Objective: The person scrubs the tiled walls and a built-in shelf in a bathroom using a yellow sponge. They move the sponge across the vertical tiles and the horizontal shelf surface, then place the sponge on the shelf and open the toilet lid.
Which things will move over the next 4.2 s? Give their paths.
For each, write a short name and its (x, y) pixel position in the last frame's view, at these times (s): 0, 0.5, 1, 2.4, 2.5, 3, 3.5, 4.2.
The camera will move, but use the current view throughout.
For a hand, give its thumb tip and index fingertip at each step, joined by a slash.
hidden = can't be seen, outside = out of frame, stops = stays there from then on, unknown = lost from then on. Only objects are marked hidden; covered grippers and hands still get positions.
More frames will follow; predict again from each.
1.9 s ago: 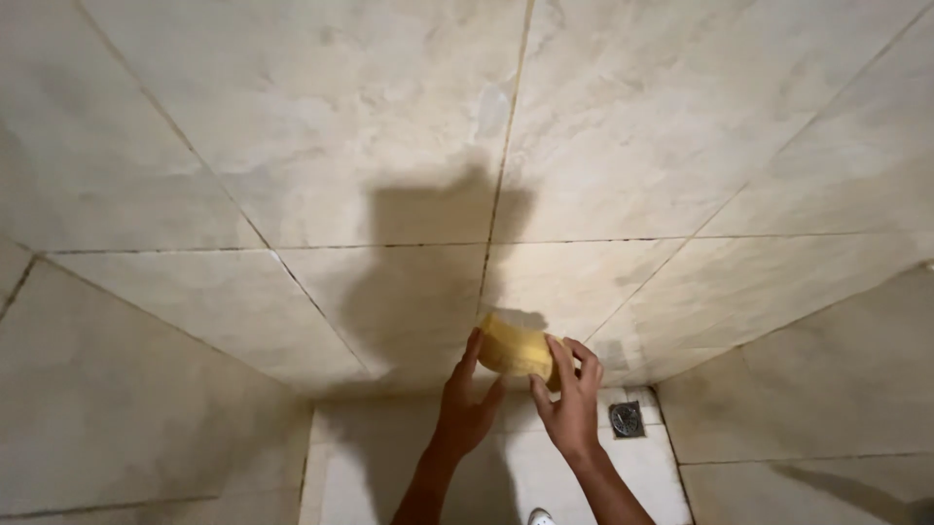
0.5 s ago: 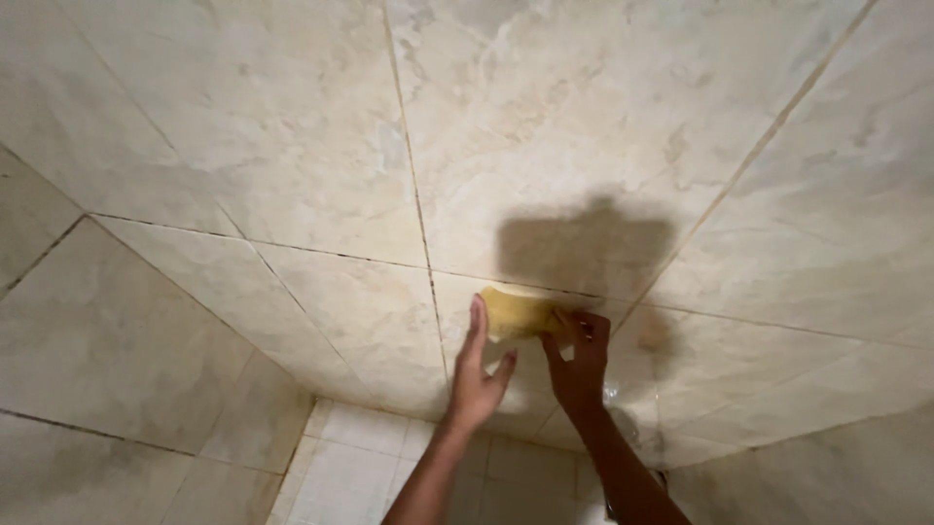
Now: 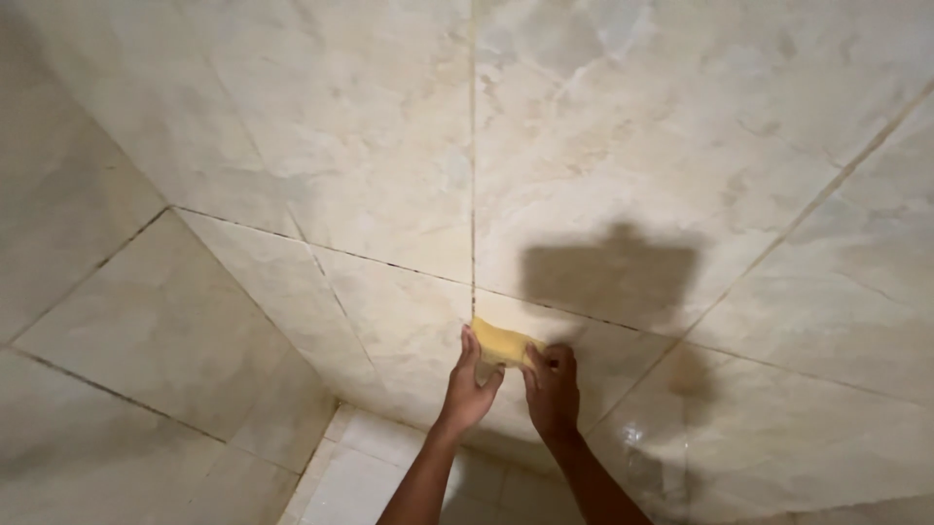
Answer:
yellow sponge: (504, 343) (459, 299) (424, 306) (245, 320) (260, 305) (360, 202) (286, 354) (257, 388)
left hand: (501, 367)/(464, 325) (465, 329)/(422, 278) (423, 331)/(387, 283) (239, 374)/(185, 324) (258, 367)/(204, 311) (362, 278)/(307, 209) (306, 410)/(259, 372) (256, 437)/(206, 404)
right hand: (521, 370)/(527, 346) (485, 328)/(495, 300) (451, 334)/(453, 305) (306, 329)/(293, 305) (317, 313)/(310, 283) (389, 237)/(385, 184) (315, 355)/(301, 341) (288, 403)/(263, 369)

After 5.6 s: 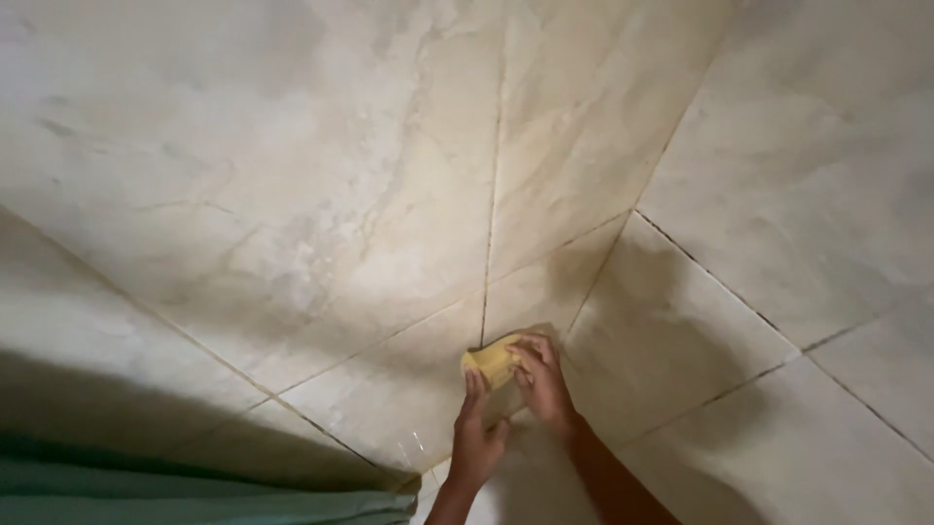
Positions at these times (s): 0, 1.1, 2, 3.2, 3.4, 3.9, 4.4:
yellow sponge: (496, 360) (743, 505) hidden hidden hidden hidden hidden
left hand: (500, 417)/(474, 368) outside/(716, 459) unknown
right hand: (516, 369)/(507, 346) outside unknown

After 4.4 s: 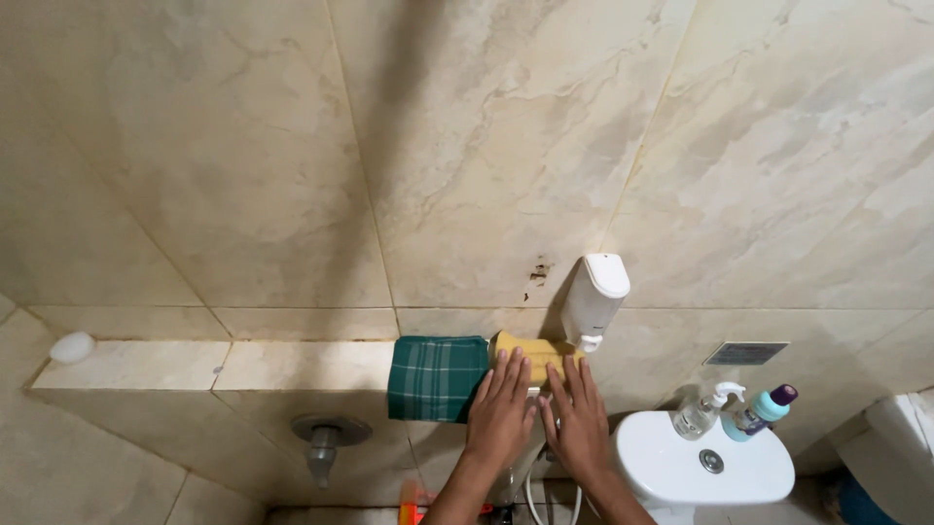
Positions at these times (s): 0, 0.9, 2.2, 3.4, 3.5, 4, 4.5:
yellow sponge: (537, 357) (541, 363) (549, 461) stops
left hand: (532, 404)/(525, 356) (535, 411)/(530, 364) (429, 455)/(420, 403) outside outside outside outside
right hand: (542, 401)/(552, 365) (548, 406)/(556, 367) (444, 452)/(447, 405) outside outside outside outside

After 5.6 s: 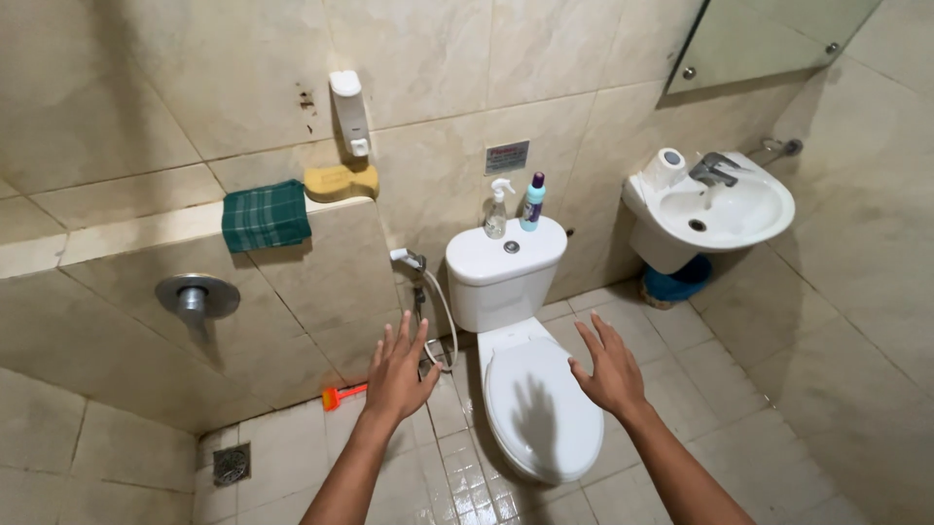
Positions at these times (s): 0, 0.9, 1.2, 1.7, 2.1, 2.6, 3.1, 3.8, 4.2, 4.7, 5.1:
white toilet lid: (543, 407) (543, 407) (543, 407) (543, 407) (543, 407) (543, 407) (512, 377) (522, 375) (536, 362) (543, 326) (529, 320)
left hand: (437, 366)/(423, 319) (467, 414)/(452, 365) (479, 429)/(467, 382) (498, 451)/(493, 409) (526, 465)/(524, 422) (549, 462)/(546, 406) (546, 463)/(547, 422) (538, 422)/(540, 412) (546, 377)/(547, 368) (556, 320)/(544, 302) (533, 301)/(521, 282)
right hand: (573, 362)/(580, 321) (610, 418)/(614, 376) (614, 436)/(617, 398) (580, 461)/(580, 427) (562, 459)/(564, 427) (561, 462)/(556, 415) (560, 462)/(561, 421) (553, 423)/(557, 394) (564, 376)/(570, 359) (564, 325)/(567, 297) (542, 306)/(544, 277)

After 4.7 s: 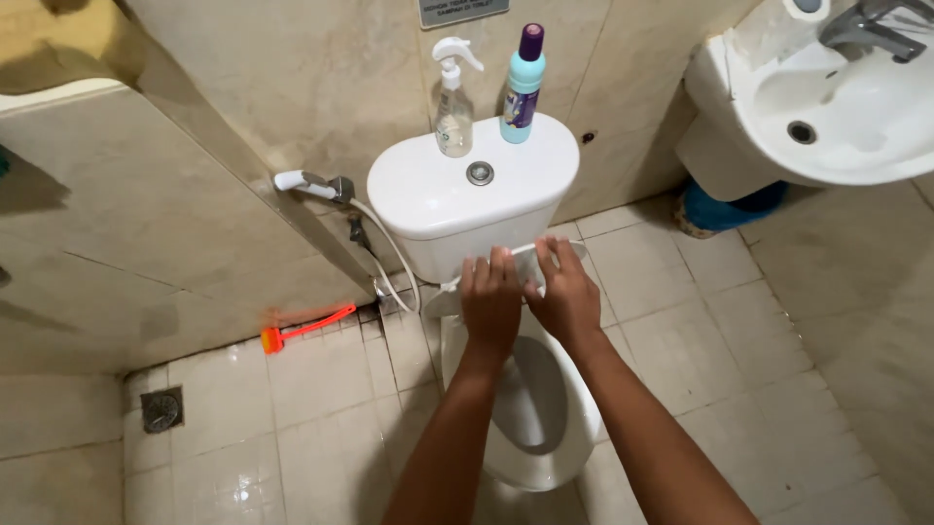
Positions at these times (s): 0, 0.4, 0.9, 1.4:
white toilet lid: (505, 273) (487, 269) (466, 270) (465, 258)
left hand: (520, 273)/(504, 247) (489, 243)/(471, 215) (447, 246)/(440, 217) (437, 297)/(439, 243)
right hand: (532, 281)/(539, 241) (502, 249)/(508, 205) (473, 256)/(478, 205) (477, 359)/(476, 297)

